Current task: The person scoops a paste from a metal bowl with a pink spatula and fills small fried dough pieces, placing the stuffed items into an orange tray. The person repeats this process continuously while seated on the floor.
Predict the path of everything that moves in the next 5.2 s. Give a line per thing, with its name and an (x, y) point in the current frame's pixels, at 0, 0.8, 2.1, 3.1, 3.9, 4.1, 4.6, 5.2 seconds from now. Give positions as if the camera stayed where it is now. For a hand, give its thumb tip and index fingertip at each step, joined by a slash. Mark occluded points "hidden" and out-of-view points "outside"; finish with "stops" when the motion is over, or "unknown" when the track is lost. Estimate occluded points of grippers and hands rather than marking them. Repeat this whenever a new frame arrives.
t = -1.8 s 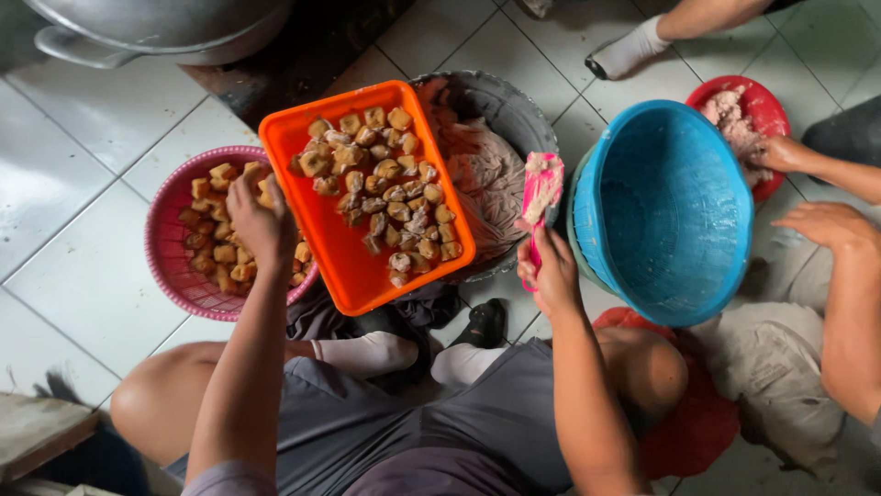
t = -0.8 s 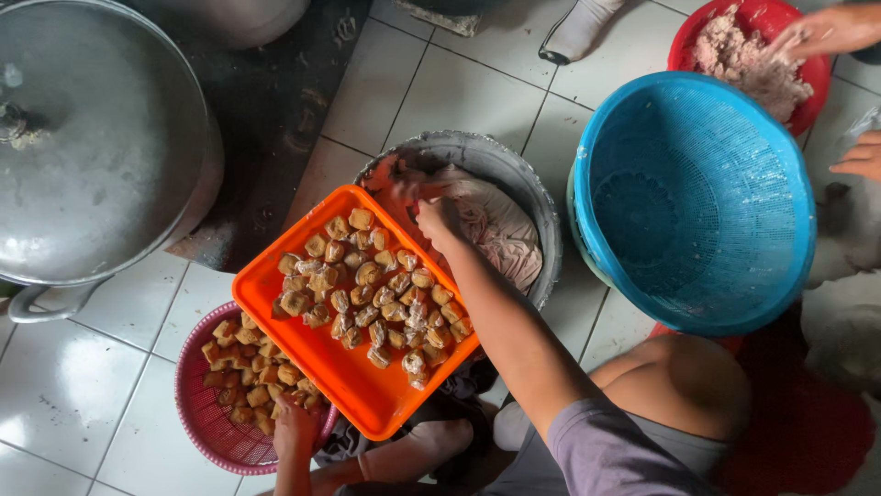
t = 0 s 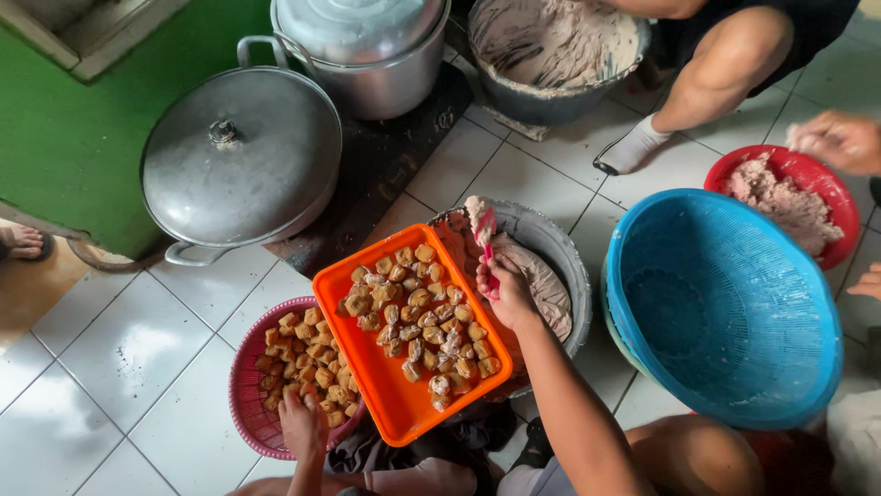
pink spatula: (485, 237) (503, 308) (482, 351) (450, 381) (512, 351) (528, 340) (536, 335) (514, 354)
small fried dough piece: hidden (472, 347) (451, 349) (414, 364) (407, 392) (398, 408) stops
left hand: (310, 388)/(305, 388) (467, 374)/(464, 352) (427, 376)/(436, 332) (403, 368)/(404, 338) (408, 401)/(396, 382) (399, 395)/(376, 371) (331, 402)/(303, 392) (294, 394)/(285, 398)
right hand: (491, 258)/(483, 259) (481, 357)/(481, 350) (504, 376)/(502, 367) (486, 405)/(494, 388) (531, 375)/(513, 384) (544, 366)/(515, 377) (553, 364)/(529, 367) (522, 390)/(510, 400)

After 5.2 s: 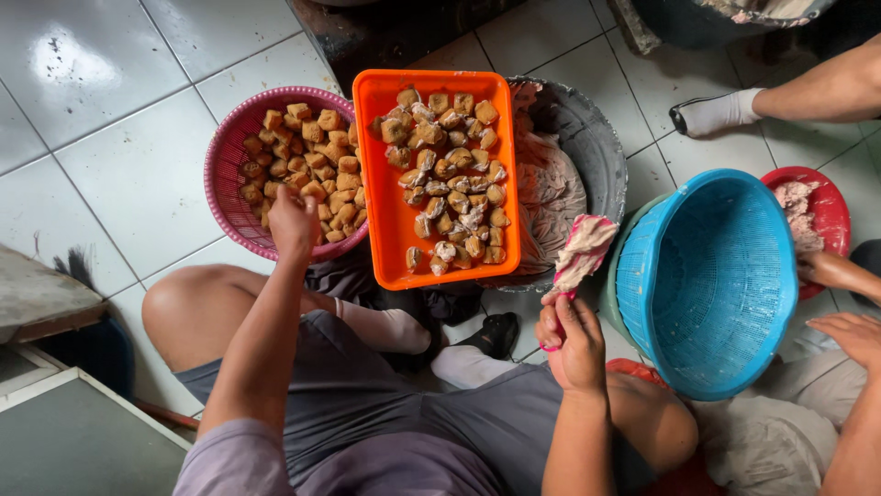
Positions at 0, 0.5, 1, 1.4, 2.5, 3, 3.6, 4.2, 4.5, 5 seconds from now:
pink spatula: (578, 265) (549, 252) (546, 251) (560, 266) (548, 275) (535, 283) (552, 273) (614, 202) (565, 175) (551, 157)
small fried dough piece: (293, 194) (496, 283) (494, 294) (498, 266) (508, 266) (473, 253) (417, 231) (396, 243) stops
left hand: (311, 197)/(299, 197) (490, 291)/(484, 278) (487, 288)/(494, 291) (488, 260)/(496, 264) (498, 284)/(487, 226) (474, 268)/(488, 205) (425, 245)/(421, 183) (354, 222)/(337, 200) (348, 219)/(328, 205) (367, 230)/(334, 219)
right hand: (567, 299)/(550, 303) (508, 295)/(506, 283) (518, 294)/(511, 291) (555, 300)/(521, 295) (554, 307)/(550, 297) (543, 316)/(546, 306) (557, 315)/(545, 308) (595, 238)/(590, 236) (573, 194)/(567, 201) (533, 178)/(534, 186)

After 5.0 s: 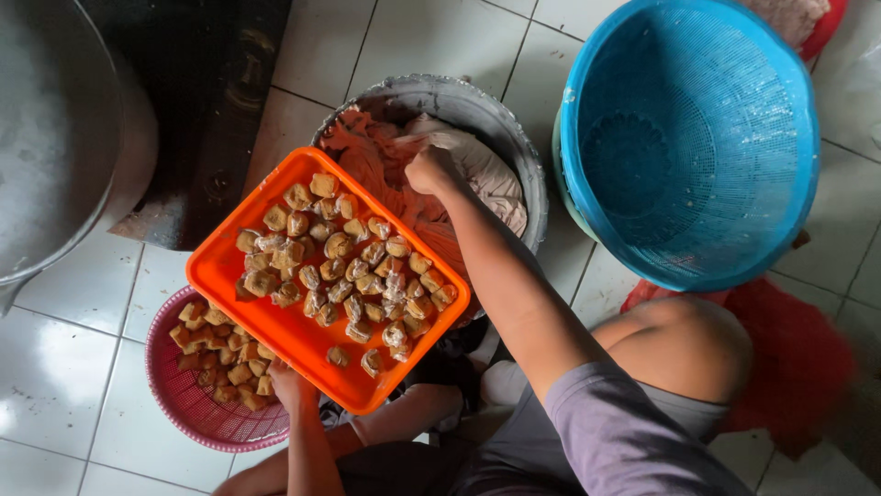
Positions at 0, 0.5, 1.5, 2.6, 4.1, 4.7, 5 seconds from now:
pink spatula: (399, 147) (373, 141) (429, 241) (417, 303) (395, 341) (451, 286) (474, 272)
small fried dough piece: hidden hidden hidden (344, 323) (313, 377) (272, 336) (295, 333)
left hand: (305, 342)/(276, 351) (304, 341)/(263, 352) (208, 375)/(201, 381) (346, 309)/(351, 310) (335, 387)/(309, 355) (291, 337)/(247, 324) (230, 346)/(201, 341)
right hand: (412, 163)/(422, 167) (388, 154)/(378, 165) (435, 293)/(429, 284) (451, 322)/(449, 345) (438, 365)/(431, 350) (474, 319)/(450, 330) (485, 299)/(471, 297)

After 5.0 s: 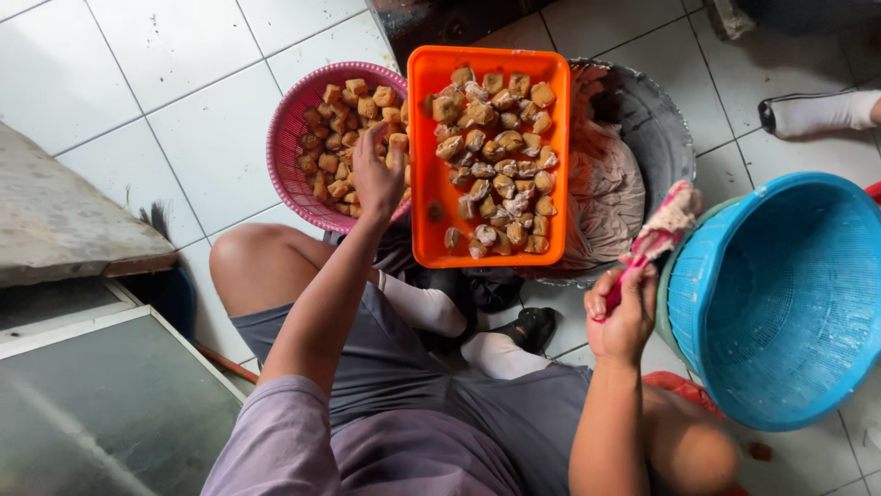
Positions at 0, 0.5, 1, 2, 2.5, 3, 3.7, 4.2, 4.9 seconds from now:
pink spatula: (652, 242) (665, 239) (601, 242) (590, 245) (606, 252) (610, 257) (558, 263) (609, 260) (636, 253)
small fried dough piece: hidden hidden (404, 159) (532, 231) (570, 239) (537, 204) (522, 237) (451, 220) (447, 207)
left hand: (395, 149)/(385, 126) (362, 200)/(352, 174) (409, 169)/(397, 150) (562, 233)/(562, 229) (577, 266)/(579, 210) (545, 219)/(557, 191) (543, 251)/(550, 221) (462, 232)/(463, 205) (344, 202)/(335, 191)
right hand: (641, 267)/(626, 259) (650, 267)/(634, 261) (573, 283)/(566, 281) (596, 282)/(567, 285) (612, 283)/(610, 276) (617, 291)/(623, 283) (576, 291)/(560, 284) (612, 290)/(586, 287) (636, 286)/(601, 287)

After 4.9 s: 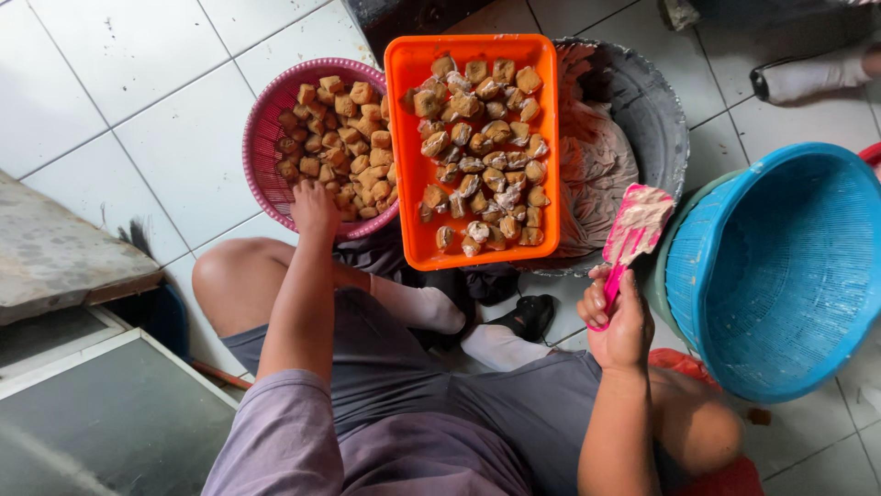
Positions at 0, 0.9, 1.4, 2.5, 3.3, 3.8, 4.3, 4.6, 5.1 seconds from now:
pink spatula: (632, 238) (601, 258) (612, 259) (607, 250) (619, 253) (572, 250) (594, 249) (594, 245) (590, 256)
small fried dough piece: hidden (545, 280) (549, 276) (543, 284) (551, 288) (536, 229) (548, 222) (548, 215) (564, 240)
left hand: (328, 197)/(319, 186) (551, 280)/(544, 280) (551, 292)/(540, 270) (539, 285)/(537, 270) (538, 278)/(545, 281) (545, 229)/(544, 227) (534, 222)/(546, 197) (536, 221)/(539, 196) (560, 267)/(562, 221)
right hand: (633, 272)/(598, 275) (549, 299)/(557, 285) (564, 292)/(564, 282) (545, 298)/(561, 286) (560, 294)/(568, 286) (580, 290)/(550, 283) (600, 286)/(594, 280) (586, 284)/(588, 272) (595, 287)/(612, 264)

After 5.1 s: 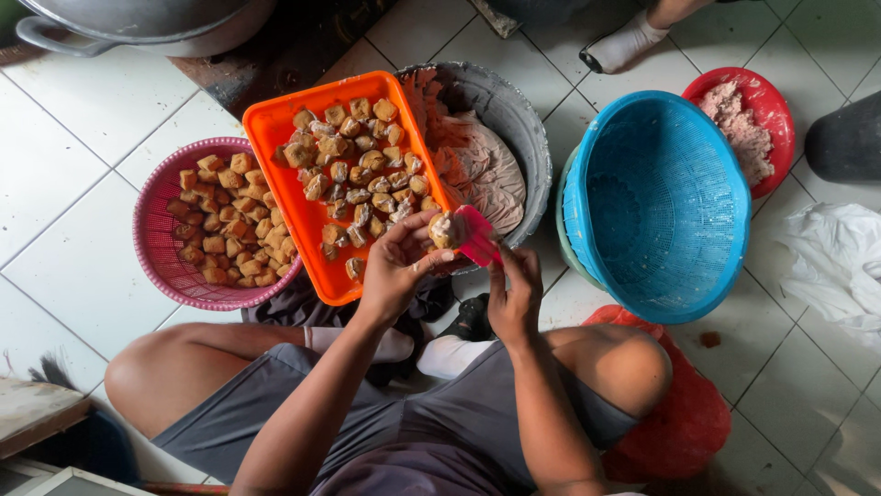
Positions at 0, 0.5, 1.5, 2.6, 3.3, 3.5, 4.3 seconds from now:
pink spatula: (476, 237) (535, 219) (485, 140) (456, 85) (489, 181) (460, 207) (481, 208)
small fried dough piece: (445, 230) (330, 229) hidden hidden hidden hidden hidden
small fried dough piece: hidden hidden hidden hidden hidden (343, 257) (435, 258)
left hand: (447, 254)/(439, 215) (350, 231)/(331, 206) (307, 253)/(291, 244) (322, 256)/(302, 255) (251, 239)/(230, 236) (361, 259)/(359, 242) (423, 262)/(429, 249)
right hand: (491, 262)/(495, 237) (519, 250)/(505, 246) (486, 148)/(496, 142) (468, 122)/(455, 124) (476, 229)/(473, 228) (435, 259)/(435, 248) (446, 255)/(446, 255)

